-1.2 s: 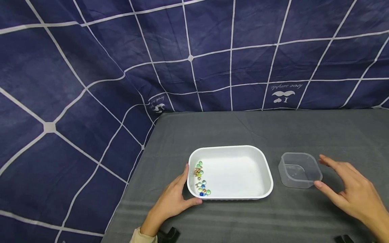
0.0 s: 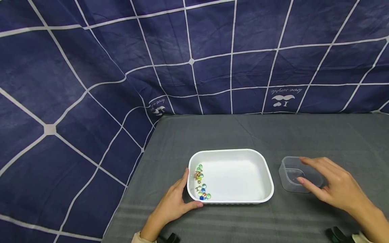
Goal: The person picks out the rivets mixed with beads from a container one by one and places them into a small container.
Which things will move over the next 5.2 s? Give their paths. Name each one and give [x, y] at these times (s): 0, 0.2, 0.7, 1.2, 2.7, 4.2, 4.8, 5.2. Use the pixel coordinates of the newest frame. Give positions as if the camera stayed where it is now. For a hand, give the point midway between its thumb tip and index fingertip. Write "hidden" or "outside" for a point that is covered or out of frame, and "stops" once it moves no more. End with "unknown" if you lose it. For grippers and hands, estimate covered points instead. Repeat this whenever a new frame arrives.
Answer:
right hand: [301, 172] [298, 170] [289, 166] [280, 162] [249, 155] [228, 145] [214, 144] [206, 143]

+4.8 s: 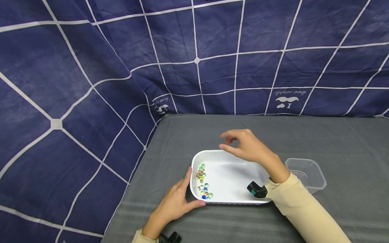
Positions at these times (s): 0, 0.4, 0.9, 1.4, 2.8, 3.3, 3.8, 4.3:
right hand: [218, 144] [211, 142] [202, 145] [201, 156] [201, 174] stops

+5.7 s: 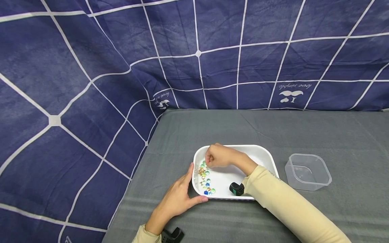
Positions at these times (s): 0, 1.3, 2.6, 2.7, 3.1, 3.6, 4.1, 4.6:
small gold metal rivet: [207, 165] [214, 159] [236, 157] [238, 158] [251, 157] [270, 148] [298, 143] [310, 144]
right hand: [208, 167] [215, 159] [239, 157] [242, 158] [255, 157] [274, 149] [302, 144] [316, 145]

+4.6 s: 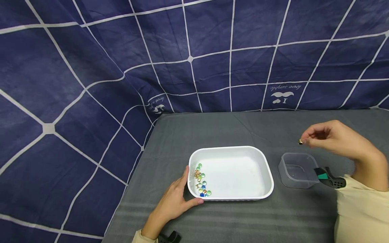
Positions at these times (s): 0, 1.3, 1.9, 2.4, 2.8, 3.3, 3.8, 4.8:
small gold metal rivet: [300, 142] [306, 178] stops
right hand: [305, 143] [302, 145] [287, 143] [270, 146] [258, 145] [242, 147] [230, 146] [209, 151]

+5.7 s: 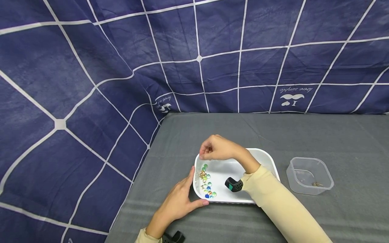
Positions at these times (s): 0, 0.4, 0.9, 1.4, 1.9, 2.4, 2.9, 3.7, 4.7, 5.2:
small gold metal rivet: [202, 187] [202, 187] [202, 187] [202, 187] [202, 187] hidden hidden [203, 188] [204, 181] [207, 172]
right hand: [200, 160] [199, 167] [198, 175] [201, 184] [200, 189] [202, 191] [202, 190] [203, 188] [205, 183] [208, 173]

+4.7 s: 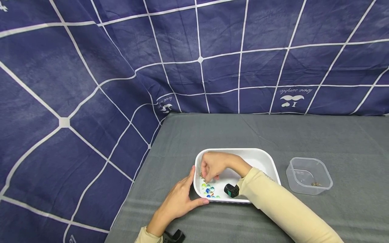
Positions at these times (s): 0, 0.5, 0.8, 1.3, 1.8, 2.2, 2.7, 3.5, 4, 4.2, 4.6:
small gold metal rivet: [204, 180] [208, 171] [210, 170] [215, 162] [222, 157] [229, 159] [239, 159] [265, 147] [283, 143] [289, 141] [305, 139]
right hand: [205, 182] [208, 173] [211, 172] [216, 164] [224, 160] [231, 161] [241, 161] [268, 150] [287, 144] [293, 143] [310, 141]

